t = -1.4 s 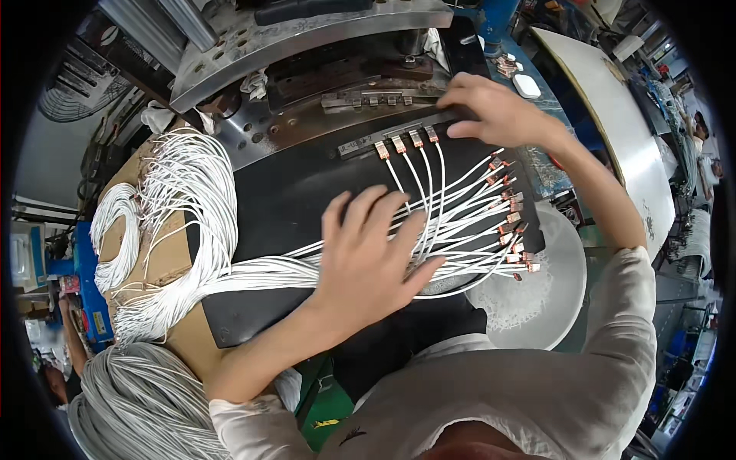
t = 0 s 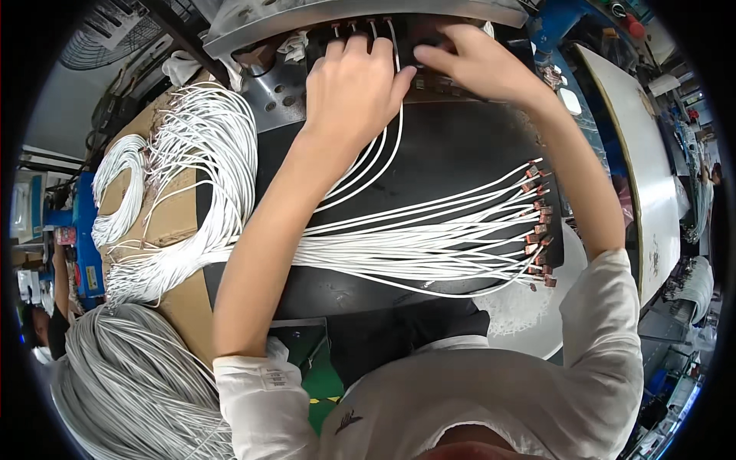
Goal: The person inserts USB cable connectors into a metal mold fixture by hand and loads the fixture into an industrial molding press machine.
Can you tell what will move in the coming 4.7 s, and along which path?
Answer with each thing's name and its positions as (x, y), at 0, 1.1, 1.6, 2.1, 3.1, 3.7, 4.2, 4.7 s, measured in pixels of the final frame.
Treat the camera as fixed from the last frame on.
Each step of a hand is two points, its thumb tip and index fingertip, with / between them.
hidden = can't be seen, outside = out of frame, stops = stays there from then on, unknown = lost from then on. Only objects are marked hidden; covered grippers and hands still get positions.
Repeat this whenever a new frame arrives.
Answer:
bunch of four white USB cables: (374, 159) (400, 138) (400, 138) (400, 138) (327, 88) (589, 133) stops
small bunch of white USB cables: hidden hidden hidden hidden (438, 198) (386, 161) (375, 121) (464, 219)
metal mold fixture bar: (430, 84) (430, 84) (430, 84) (430, 84) (430, 84) (430, 84) (430, 84) (423, 65)
left hand: (414, 74)/(385, 61) (313, 304)/(303, 297) outside/(250, 459) (154, 415)/(139, 391) (337, 149)/(337, 125) (351, 175)/(345, 164) (263, 131)/(267, 137) (515, 174)/(512, 166)
right hand: (432, 59)/(425, 35) (498, 285)/(477, 273) (566, 395)/(639, 329) (640, 375)/(700, 326) (518, 198)/(511, 174) (447, 214)/(443, 183) (430, 169)/(422, 164) (478, 88)/(459, 120)

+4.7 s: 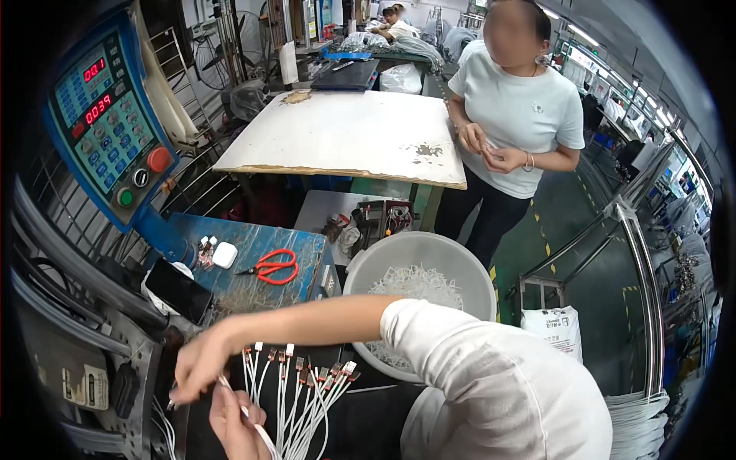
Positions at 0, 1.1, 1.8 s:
metal mold fixture bar: (173, 374) hidden (184, 392)
left hand: (239, 384)/(243, 371) (225, 439)/(216, 435) (229, 433)/(221, 428)
right hand: (178, 386)/(205, 390) (187, 385)/(189, 374) (193, 395)/(209, 406)

